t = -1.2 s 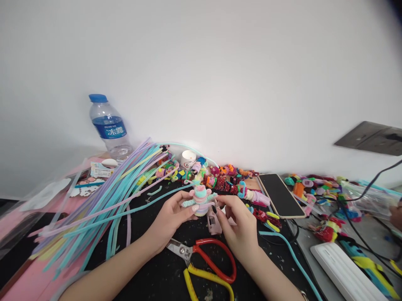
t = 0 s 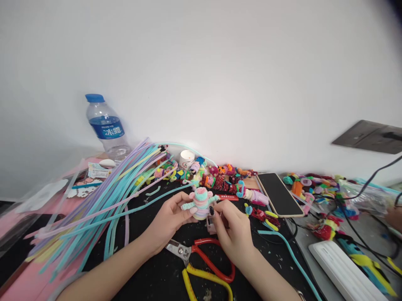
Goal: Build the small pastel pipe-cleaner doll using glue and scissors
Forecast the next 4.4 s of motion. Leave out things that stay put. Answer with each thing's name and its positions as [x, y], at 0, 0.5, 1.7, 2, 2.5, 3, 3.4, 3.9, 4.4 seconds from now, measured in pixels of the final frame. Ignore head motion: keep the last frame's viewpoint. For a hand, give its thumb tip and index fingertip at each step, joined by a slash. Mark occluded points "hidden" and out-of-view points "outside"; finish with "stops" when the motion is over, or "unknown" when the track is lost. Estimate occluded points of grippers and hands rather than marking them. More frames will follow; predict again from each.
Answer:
pastel pipe-cleaner doll: [201, 204] [196, 197] [192, 192] [192, 192] [193, 192] [193, 190] [193, 191] [193, 192] [202, 200]
left hand: [197, 208]/[195, 202] [194, 201]/[193, 193] [190, 198]/[185, 195] [190, 198]/[185, 195] [190, 199]/[188, 194] [189, 197]/[188, 194] [191, 200]/[187, 193] [191, 198]/[188, 196] [199, 213]/[194, 202]
right hand: [215, 213]/[212, 217] [218, 215]/[210, 206] [205, 220]/[199, 197] [204, 219]/[199, 196] [205, 217]/[201, 194] [203, 220]/[201, 193] [199, 228]/[201, 194] [204, 221]/[201, 194] [211, 211]/[212, 206]

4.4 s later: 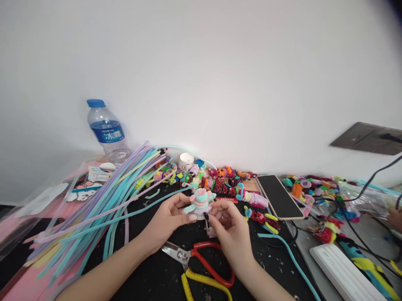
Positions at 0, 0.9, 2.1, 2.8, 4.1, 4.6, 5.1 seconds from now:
pastel pipe-cleaner doll: [201, 203] [188, 188] [195, 197] stops
pink hot glue gun: [211, 227] [211, 227] [228, 220] [227, 220] [227, 218] [225, 223] [225, 224]
left hand: [198, 216]/[193, 205] [187, 199]/[185, 189] [195, 209]/[189, 197] [195, 211]/[190, 199] [193, 207]/[187, 197] [195, 208]/[188, 199] [195, 210]/[188, 201]
right hand: [210, 214]/[211, 209] [233, 205]/[226, 197] [222, 229]/[228, 234] [221, 227]/[231, 234] [226, 223]/[227, 224] [223, 227]/[225, 230] [222, 230]/[223, 230]

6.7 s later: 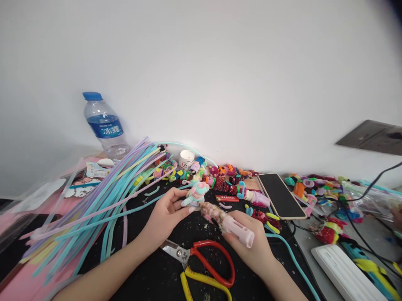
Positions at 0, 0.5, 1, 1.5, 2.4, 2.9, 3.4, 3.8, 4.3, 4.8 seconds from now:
pink hot glue gun: [230, 224] [232, 220] [236, 217] [238, 216] [234, 222] [231, 227] [228, 226] [231, 223] [234, 219] [234, 216]
left hand: [195, 208]/[189, 197] [193, 206]/[189, 195] [192, 206]/[190, 192] [192, 204]/[192, 189] [194, 206]/[189, 194] [196, 211]/[188, 199] [196, 210]/[188, 199] [194, 207]/[189, 196] [192, 204]/[190, 192] [190, 202]/[191, 189]
right hand: [225, 229]/[227, 231] [226, 226]/[236, 233] [227, 225]/[230, 227] [228, 222]/[227, 221] [225, 227]/[237, 235] [224, 231]/[233, 238] [224, 230]/[232, 236] [226, 227]/[234, 234] [226, 225]/[235, 232] [227, 224]/[230, 228]

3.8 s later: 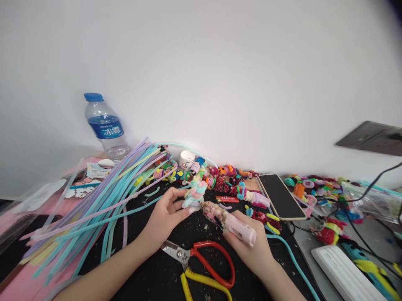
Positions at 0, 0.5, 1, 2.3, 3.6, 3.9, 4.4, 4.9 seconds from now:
left hand: [195, 207]/[189, 196] [193, 204]/[190, 192] [191, 203]/[192, 190] [194, 206]/[190, 194] [195, 208]/[187, 196] [193, 205]/[187, 195] [190, 203]/[189, 192] [188, 201]/[191, 192]
right hand: [226, 228]/[234, 234] [226, 226]/[236, 232] [227, 224]/[230, 228] [226, 227]/[238, 235] [226, 227]/[226, 228] [227, 224]/[222, 219] [230, 220]/[224, 212] [230, 220]/[224, 212]

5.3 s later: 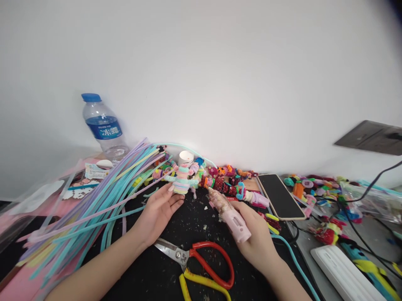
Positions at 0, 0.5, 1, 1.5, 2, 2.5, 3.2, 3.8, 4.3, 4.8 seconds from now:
pastel pipe-cleaner doll: [182, 180] [182, 179] [188, 184] [192, 191] [195, 195] [194, 196] stops
pink hot glue gun: [231, 217] [210, 229] [205, 230] stops
short lilac pipe-cleaner piece: hidden hidden [224, 207] [231, 200] [200, 215] [196, 204] stops
left hand: [176, 189]/[179, 183] [175, 189]/[177, 184] [182, 194]/[183, 189] [189, 201]/[191, 191] [195, 208]/[192, 191] [196, 207]/[192, 191] [197, 208]/[189, 196] [196, 210]/[188, 200] [196, 210]/[190, 198] [192, 203]/[192, 197]
right hand: [231, 222]/[226, 208] [232, 235]/[215, 214] [233, 206]/[230, 207] [237, 205]/[234, 206] [213, 216]/[208, 218] [207, 205]/[203, 206] [205, 206]/[203, 210] [208, 208]/[203, 214] stops

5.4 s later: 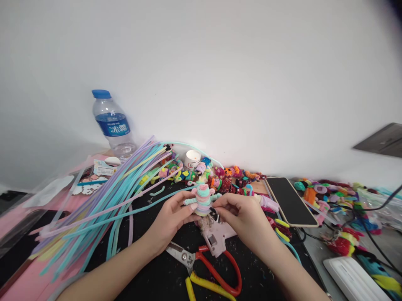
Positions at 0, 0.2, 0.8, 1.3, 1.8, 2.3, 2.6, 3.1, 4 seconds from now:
pastel pipe-cleaner doll: [202, 201] [203, 201] [201, 197] [200, 196] [199, 194] [198, 193] [196, 192] [198, 193] [199, 195]
left hand: [197, 203]/[199, 196] [196, 204]/[199, 195] [196, 202]/[195, 195] [195, 202]/[195, 194] [194, 200]/[193, 192] [194, 199]/[192, 192] [193, 198]/[190, 191] [194, 200]/[192, 192] [195, 203]/[194, 195]
right hand: [218, 209]/[212, 212] [220, 209]/[213, 213] [220, 207]/[214, 208] [215, 209]/[207, 202] [215, 209]/[206, 199] [214, 212]/[204, 197] [213, 212]/[203, 196] [210, 214]/[201, 195] [211, 215]/[203, 198]

